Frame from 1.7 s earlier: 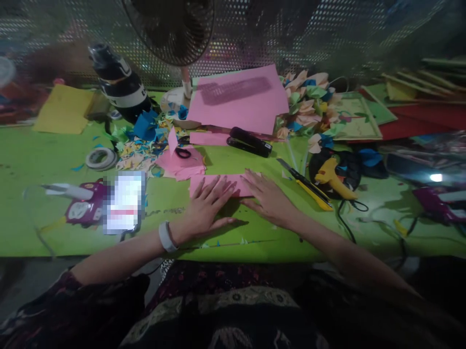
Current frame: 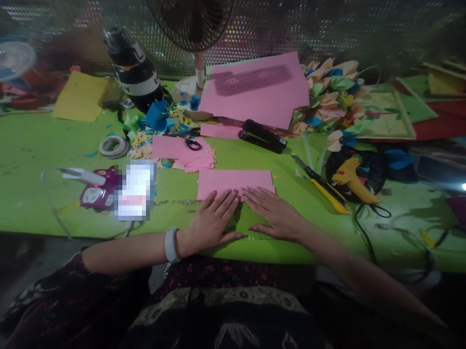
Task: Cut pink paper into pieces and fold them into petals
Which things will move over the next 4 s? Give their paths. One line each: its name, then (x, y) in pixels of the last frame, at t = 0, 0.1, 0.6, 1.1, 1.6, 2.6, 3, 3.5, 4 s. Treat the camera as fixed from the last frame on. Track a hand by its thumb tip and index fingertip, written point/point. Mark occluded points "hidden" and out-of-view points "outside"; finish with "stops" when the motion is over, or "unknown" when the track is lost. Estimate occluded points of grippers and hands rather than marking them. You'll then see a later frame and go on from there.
right hand: (247, 232)/(241, 195) (247, 232)/(240, 195) (246, 233)/(237, 199) (247, 233)/(238, 197) (247, 230)/(240, 196) (253, 233)/(246, 197) (272, 218)/(268, 200) (233, 205)/(242, 205) (233, 202)/(238, 198)

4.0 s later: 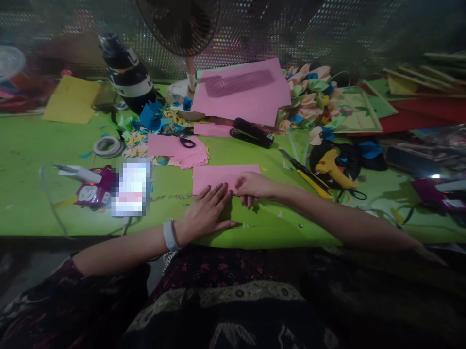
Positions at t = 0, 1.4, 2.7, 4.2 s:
yellow and black utility knife: (307, 174) (307, 174) (307, 174) (291, 184)
left hand: (237, 225)/(232, 191) (197, 226)/(196, 197) (201, 199)/(178, 202) (231, 224)/(240, 193)
right hand: (228, 195)/(232, 191) (226, 196)/(232, 192) (259, 197)/(270, 190) (296, 189)/(286, 184)

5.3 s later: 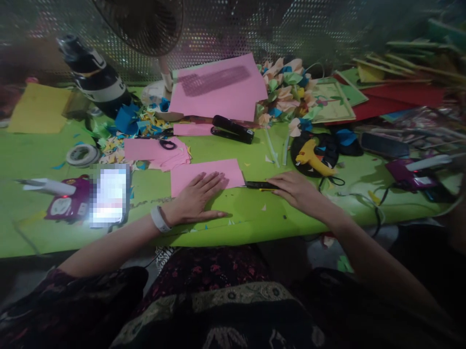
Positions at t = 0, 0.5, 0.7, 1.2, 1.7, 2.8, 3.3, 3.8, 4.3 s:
pink paper sheet: (208, 177) (207, 177) (208, 178) (209, 176) (215, 175) (214, 175) (219, 172) stops
yellow and black utility knife: (268, 185) (258, 188) (257, 190) (256, 185) (259, 185) (244, 191) (241, 187) (236, 186) (233, 187)
left hand: (224, 217)/(230, 180) (224, 217)/(228, 177) (224, 217)/(228, 177) (228, 214)/(231, 175) (207, 205)/(218, 179) (208, 212)/(218, 179) (217, 211)/(224, 177) (195, 202)/(206, 179) (196, 203)/(206, 179)
right hand: (273, 190)/(263, 184) (265, 194)/(255, 187) (265, 195)/(254, 188) (266, 191)/(256, 184) (268, 191)/(258, 183) (257, 195)/(246, 189) (253, 193)/(241, 186) (251, 189)/(240, 183) (247, 191)/(235, 185)

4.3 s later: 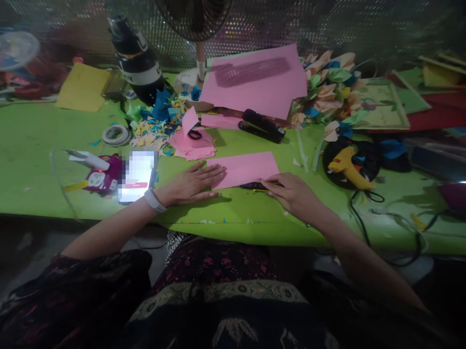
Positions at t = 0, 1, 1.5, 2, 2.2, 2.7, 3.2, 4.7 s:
narrow pink paper strip: hidden hidden hidden hidden hidden (240, 162) (232, 127) (228, 122)
yellow and black utility knife: (258, 186) (245, 192) (276, 170) (296, 162) (296, 158) stops
left hand: (216, 196)/(229, 174) (216, 198)/(230, 174) (218, 195)/(227, 175) (225, 185)/(222, 179) (222, 186)/(230, 171) (219, 161)/(216, 164) (210, 125)/(205, 123) (210, 120)/(208, 118)
right hand: (269, 191)/(256, 183) (257, 193)/(246, 187) (286, 181)/(274, 170) (276, 169)/(272, 154) (256, 182)/(249, 164) (260, 164)/(263, 170) (261, 131)/(257, 120) (257, 128)/(250, 117)

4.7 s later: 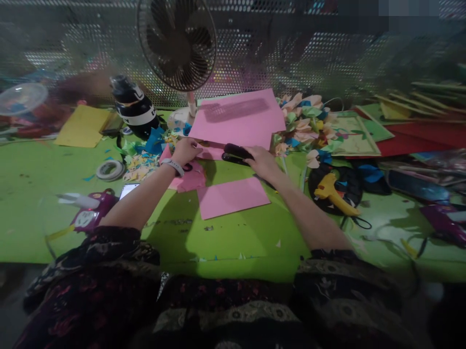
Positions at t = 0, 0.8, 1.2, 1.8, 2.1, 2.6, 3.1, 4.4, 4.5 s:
pink paper sheet: (233, 198) (229, 201) (227, 205) stops
left hand: (201, 151)/(199, 150) (207, 215)/(213, 213) (208, 210)/(215, 199) (238, 254)/(237, 212) (239, 251)/(237, 211) (239, 249)/(237, 211) (239, 249)/(237, 209) stops
right hand: (245, 158)/(237, 148) (247, 207)/(238, 208) (244, 203)/(248, 208) (249, 201)/(251, 207) (248, 201)/(250, 206) (247, 199)/(251, 205) (247, 199)/(252, 205) stops

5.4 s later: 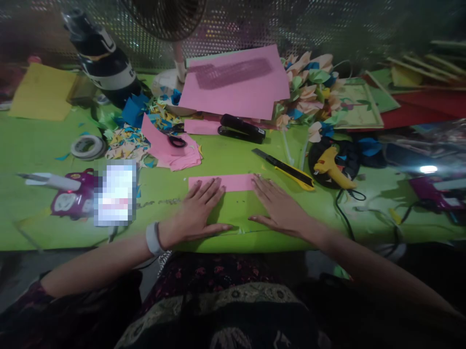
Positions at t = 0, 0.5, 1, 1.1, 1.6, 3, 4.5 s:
pink paper sheet: (224, 183) (226, 185) (226, 185) (227, 185) (228, 184) (212, 181) (213, 180)
yellow and black utility knife: (285, 170) (285, 170) (285, 170) (285, 170) (285, 170) (281, 165) (278, 183)
left hand: (228, 229)/(228, 185) (199, 228)/(198, 188) (231, 193)/(218, 199) (232, 195)/(219, 199) (233, 193)/(219, 199) (220, 182)/(220, 171) (230, 195)/(238, 179)
right hand: (248, 219)/(249, 179) (254, 201)/(252, 182) (227, 193)/(235, 193) (228, 194)/(235, 194) (266, 194)/(283, 194) (257, 168)/(263, 167) (270, 186)/(261, 179)

